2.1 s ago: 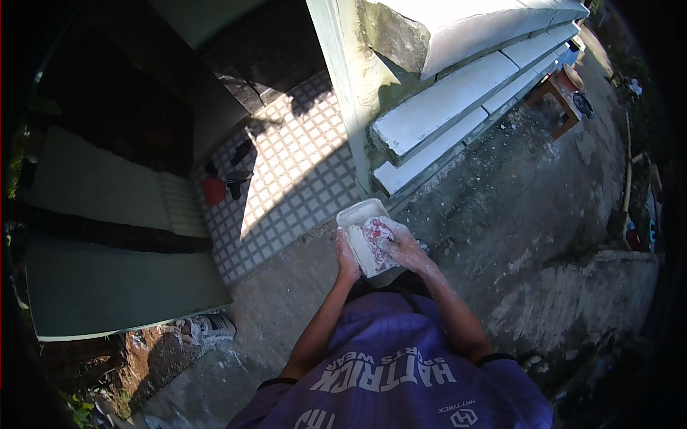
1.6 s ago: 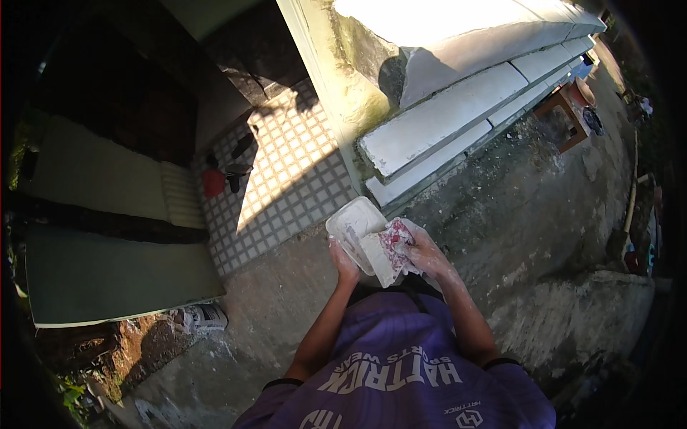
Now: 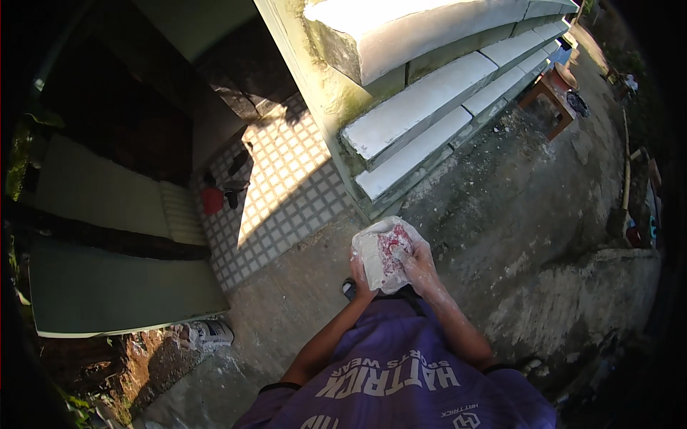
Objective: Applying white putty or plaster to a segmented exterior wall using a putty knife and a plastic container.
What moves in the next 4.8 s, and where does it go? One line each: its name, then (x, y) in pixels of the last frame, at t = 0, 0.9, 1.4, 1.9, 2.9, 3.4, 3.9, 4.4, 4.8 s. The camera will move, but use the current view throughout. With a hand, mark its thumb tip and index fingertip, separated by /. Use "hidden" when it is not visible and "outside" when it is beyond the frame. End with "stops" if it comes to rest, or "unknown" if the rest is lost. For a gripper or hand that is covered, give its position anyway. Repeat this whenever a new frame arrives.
white plastic container: (384, 250) (378, 246) (345, 256) (344, 264) (332, 265) (344, 259) (348, 255) (343, 259) (337, 259)
red plaster-covered putty knife: (386, 253) (424, 235) (450, 191) (419, 145) (436, 158) (401, 172) (393, 168) (427, 137) (388, 191)
left hand: (354, 256)/(362, 241) (345, 243)/(362, 230) (316, 265)/(327, 248) (317, 279)/(322, 261) (302, 272)/(312, 256) (312, 265)/(325, 250) (318, 260)/(329, 245) (311, 264)/(325, 249) (306, 262)/(320, 248)
right hand: (394, 251)/(390, 231) (435, 231)/(439, 211) (457, 201)/(457, 195) (409, 166)/(417, 142) (425, 172)/(436, 153) (401, 187)/(402, 164) (397, 183)/(397, 161) (417, 147)/(427, 130) (388, 206)/(385, 188)

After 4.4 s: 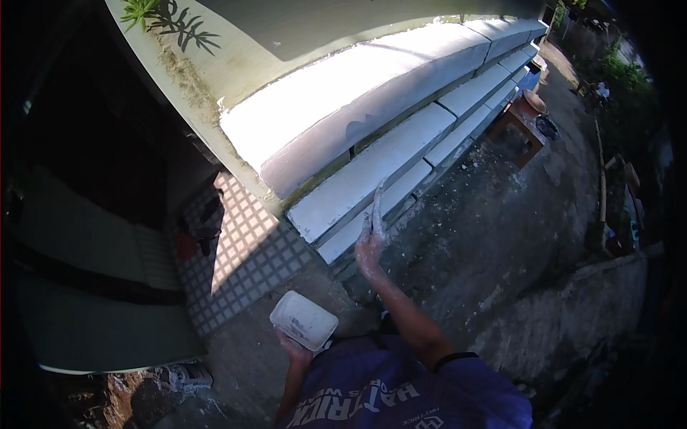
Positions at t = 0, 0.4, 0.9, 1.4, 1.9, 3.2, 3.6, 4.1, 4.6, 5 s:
white plastic container: (304, 321) (299, 320) (296, 323) (269, 330) (263, 333) (292, 325) (295, 329) (295, 334) (281, 337) (275, 335)
red plaster-covered putty knife: (378, 206) (338, 264) (310, 275) (340, 265) (369, 245) (343, 238) (360, 240) (343, 265) (350, 232) (407, 215)
left hand: (274, 326)/(287, 311) (269, 324)/(282, 310) (266, 326)/(281, 312) (241, 335)/(252, 321) (236, 342)/(245, 326) (263, 335)/(272, 319) (268, 342)/(275, 325) (269, 346)/(274, 329) (254, 349)/(261, 332) (248, 344)/(256, 329)
right hand: (367, 217)/(378, 197) (339, 278)/(335, 260) (317, 289)/(312, 275) (348, 268)/(347, 252) (367, 256)/(372, 241) (337, 254)/(340, 234) (355, 267)/(349, 249) (347, 287)/(337, 272) (346, 251)/(347, 228) (398, 231)/(408, 212)

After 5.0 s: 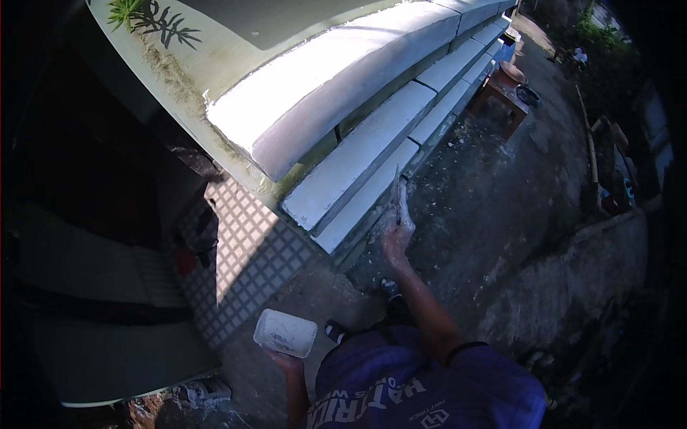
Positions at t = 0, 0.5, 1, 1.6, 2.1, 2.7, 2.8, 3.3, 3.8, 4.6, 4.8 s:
white plastic container: (286, 334) (296, 340) (297, 340) (298, 341) (299, 341) (305, 318) (310, 302) (321, 287) (320, 288) (311, 304) (302, 316)
red plaster-covered putty knife: (400, 193) (359, 237) (350, 212) (384, 182) (404, 178) (376, 255) (372, 258) (337, 307) (337, 317) (391, 256) (401, 233)
right hand: (394, 211)/(400, 190) (367, 252)/(363, 236) (349, 233)/(347, 214) (384, 197)/(383, 177) (400, 193)/(404, 175) (388, 253)/(382, 250) (386, 254)/(381, 250) (346, 301)/(338, 284) (341, 308)/(332, 296) (405, 250)/(397, 240) (413, 243)/(408, 227)

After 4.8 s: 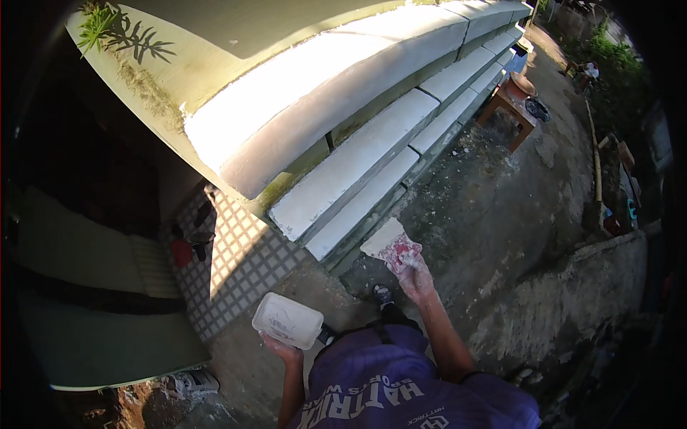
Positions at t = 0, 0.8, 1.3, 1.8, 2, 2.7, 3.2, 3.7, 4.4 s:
white plastic container: (288, 321) (286, 328) (294, 328) (298, 333) (299, 332) (298, 331) (294, 334) (276, 334) (263, 320)
red plaster-covered putty knife: (392, 246) (396, 194) (384, 195) (381, 209) (397, 179) (389, 180) (398, 188) (330, 241) (357, 204)
left hand: (260, 333)/(265, 316) (262, 346)/(263, 328) (269, 344)/(272, 328) (275, 349)/(275, 332) (278, 350)/(276, 332) (279, 348)/(273, 334) (278, 348)/(270, 338) (252, 348)/(256, 333) (232, 323)/(248, 308)
right hand: (403, 258)/(399, 240) (392, 212)/(403, 189) (382, 218)/(388, 195) (379, 227)/(381, 205) (389, 199)/(396, 179) (383, 195)/(388, 175) (390, 200)/(401, 181) (327, 258)/(330, 236) (351, 221)/(357, 201)

